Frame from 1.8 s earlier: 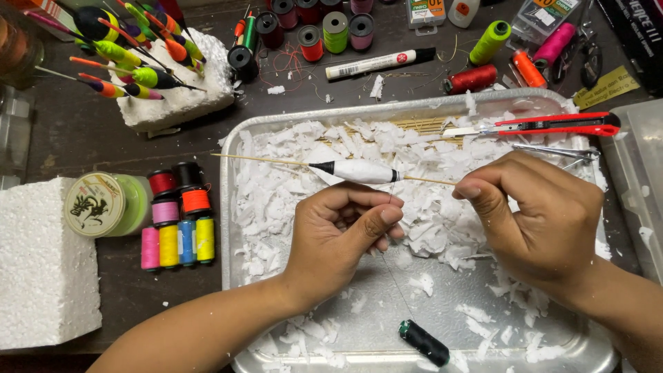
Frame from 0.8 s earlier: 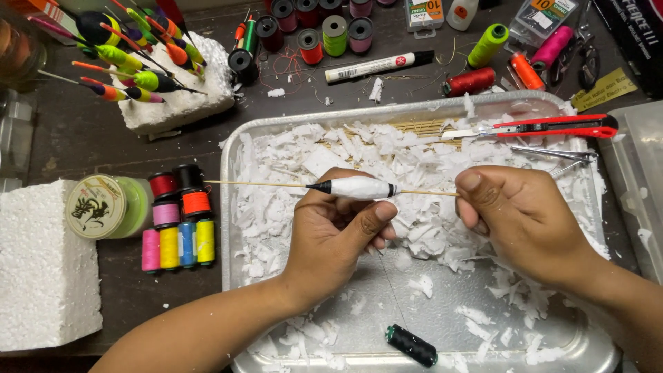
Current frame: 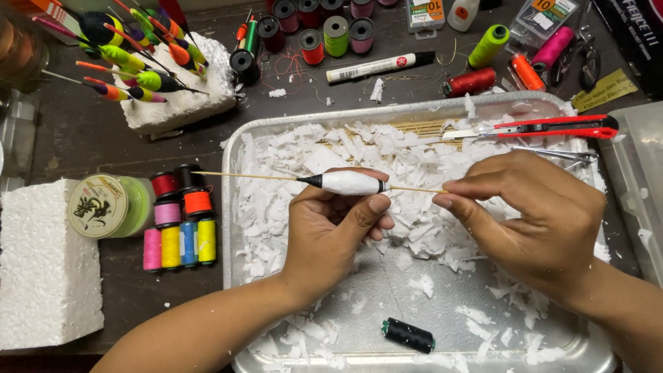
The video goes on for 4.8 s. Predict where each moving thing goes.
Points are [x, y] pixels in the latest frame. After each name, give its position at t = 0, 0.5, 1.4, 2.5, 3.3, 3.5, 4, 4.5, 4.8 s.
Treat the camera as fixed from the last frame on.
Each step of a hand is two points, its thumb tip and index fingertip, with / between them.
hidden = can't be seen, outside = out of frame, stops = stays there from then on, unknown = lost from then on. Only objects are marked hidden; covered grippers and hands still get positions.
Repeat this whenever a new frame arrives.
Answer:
white foam fishing float on a wooden skewer: [348, 183] [352, 171] [358, 164] [352, 193] [350, 188] [351, 181] [352, 185] [356, 177] [358, 174]
black thread spool with green core: [408, 335] [404, 327] [405, 339] [407, 339] [414, 340] [416, 338] [417, 335] [430, 335] [443, 333]
left hand: [384, 199]/[386, 184] [389, 208]/[386, 204] [390, 211]/[389, 205] [391, 211]/[392, 188] [390, 209]/[394, 191] [393, 210]/[394, 200] [393, 211]/[398, 186] [394, 213]/[389, 196] [392, 212]/[388, 196]
right hand: [438, 193]/[453, 188] [447, 183]/[452, 187] [459, 179]/[461, 191] [454, 182]/[469, 239] [447, 189]/[454, 189] [451, 186]/[455, 189] [458, 186]/[462, 196] [466, 181]/[459, 208] [467, 178]/[464, 216]

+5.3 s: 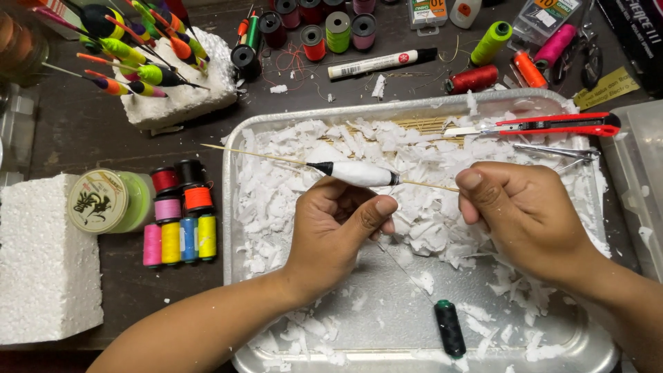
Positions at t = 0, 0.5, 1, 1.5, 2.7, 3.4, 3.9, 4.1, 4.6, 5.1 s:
white foam fishing float on a wooden skewer: [359, 173] [354, 188] [361, 173] [360, 172] [364, 168] [367, 180] [364, 196] [362, 195] [355, 184] [357, 175]
black thread spool with green core: [450, 328] [453, 326] [456, 325] [461, 320] [435, 294] [441, 284] [451, 281] [452, 280] [448, 281] [451, 286]
left hand: [391, 205]/[389, 187] [392, 203]/[393, 186] [395, 205]/[399, 195] [393, 206]/[398, 195] [399, 208]/[405, 199] [398, 212]/[405, 210] [401, 213]/[400, 174] [396, 211]/[399, 204] [389, 203]/[395, 186] [393, 202]/[399, 197]
right hand: [464, 169]/[471, 225] [461, 178]/[435, 206] [450, 177]/[457, 175] [453, 175]/[457, 176] [472, 172]/[469, 214] [471, 157]/[473, 221] [461, 167]/[485, 233] [458, 171]/[474, 241] [439, 190]/[455, 182] [446, 178]/[456, 172]

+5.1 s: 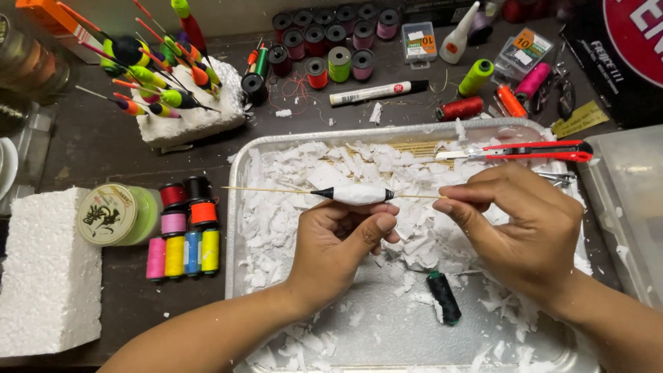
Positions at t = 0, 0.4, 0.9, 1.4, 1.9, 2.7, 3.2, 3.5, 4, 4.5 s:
white foam fishing float on a wooden skewer: [357, 194] [356, 198] [357, 197] [358, 197] [360, 190] [362, 191] [361, 207] [355, 207] [355, 194] [355, 191]
black thread spool with green core: [443, 297] [435, 298] [431, 296] [423, 291] [435, 301] [432, 296] [431, 296] [431, 295] [430, 292] [428, 298]
left hand: [390, 219]/[396, 214] [390, 223]/[394, 218] [391, 224]/[395, 219] [391, 225]/[395, 219] [393, 226]/[398, 222] [392, 225]/[397, 221] [393, 226]/[391, 197] [387, 222]/[388, 206] [393, 222]/[389, 218] [389, 222]/[393, 219]
right hand: [438, 198]/[447, 193] [439, 203]/[446, 201] [442, 204]/[445, 207] [447, 207]/[447, 214] [459, 202]/[450, 221] [463, 196]/[465, 243] [457, 192]/[472, 255] [446, 207]/[430, 217] [440, 200]/[447, 196] [439, 197]/[446, 195]

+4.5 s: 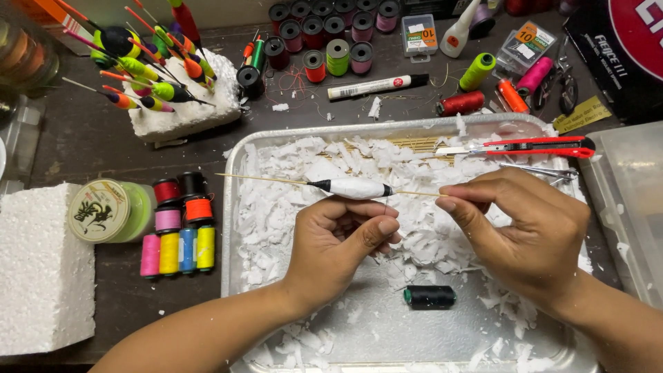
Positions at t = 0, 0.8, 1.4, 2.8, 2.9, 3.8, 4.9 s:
white foam fishing float on a wooden skewer: [355, 189] [360, 186] [360, 182] [356, 207] [356, 207] [357, 189] [359, 190]
black thread spool with green core: [429, 297] [430, 353] [428, 328] [429, 314] stops
right hand: [441, 195]/[449, 193] [448, 195]/[453, 198] [455, 197]/[453, 204] [454, 191]/[467, 251] [450, 192]/[470, 253] [442, 192]/[450, 189] [450, 196]/[452, 202]

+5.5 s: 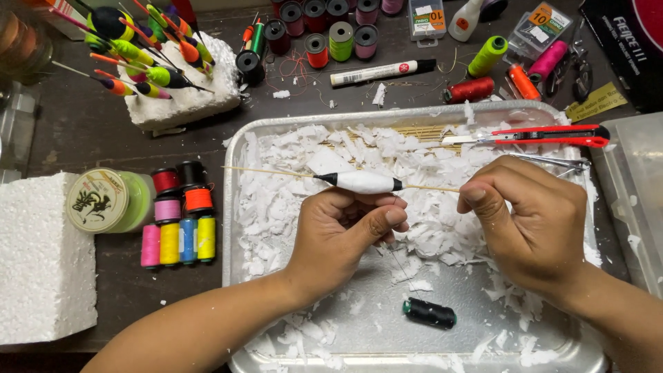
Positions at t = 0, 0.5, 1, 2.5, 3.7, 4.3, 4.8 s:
black thread spool with green core: [429, 313] [425, 335] [421, 341] [420, 333] [418, 331] [418, 332] [423, 337]
left hand: [398, 214]/[402, 206] [398, 214]/[400, 207] [400, 215]/[403, 208] [391, 202]/[392, 183] [397, 212]/[406, 204] stops
right hand: [472, 185]/[463, 211] [472, 181]/[468, 222] [473, 174]/[472, 230] [441, 187]/[453, 184] [451, 183]/[455, 188] [456, 183]/[459, 193] [466, 180]/[463, 203]

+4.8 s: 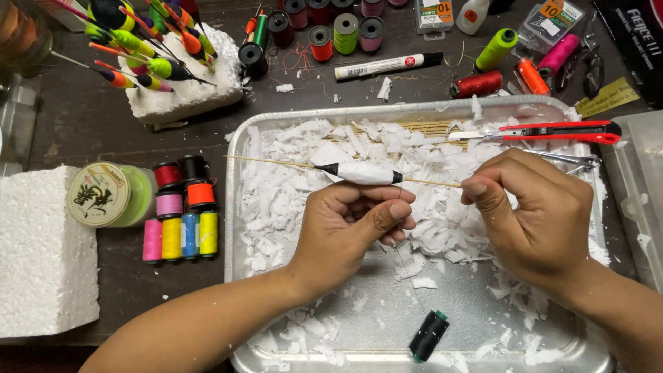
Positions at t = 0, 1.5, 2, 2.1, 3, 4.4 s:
white foam fishing float on a wooden skewer: [365, 172] [361, 193] [362, 193] [363, 195] [365, 174] [367, 174]
black thread spool with green core: [428, 336] [427, 336] [427, 336] [430, 336] [434, 335] [446, 333]
left hand: [404, 207]/[411, 199] [401, 211]/[405, 198] [403, 216]/[399, 204] [405, 214]/[403, 207] [400, 206]/[403, 195] [403, 208]/[407, 202]
right hand: [474, 176]/[470, 200] [466, 178]/[480, 235] [458, 185]/[483, 243] [459, 186]/[482, 245] [453, 182]/[462, 183] [483, 179]/[474, 220]

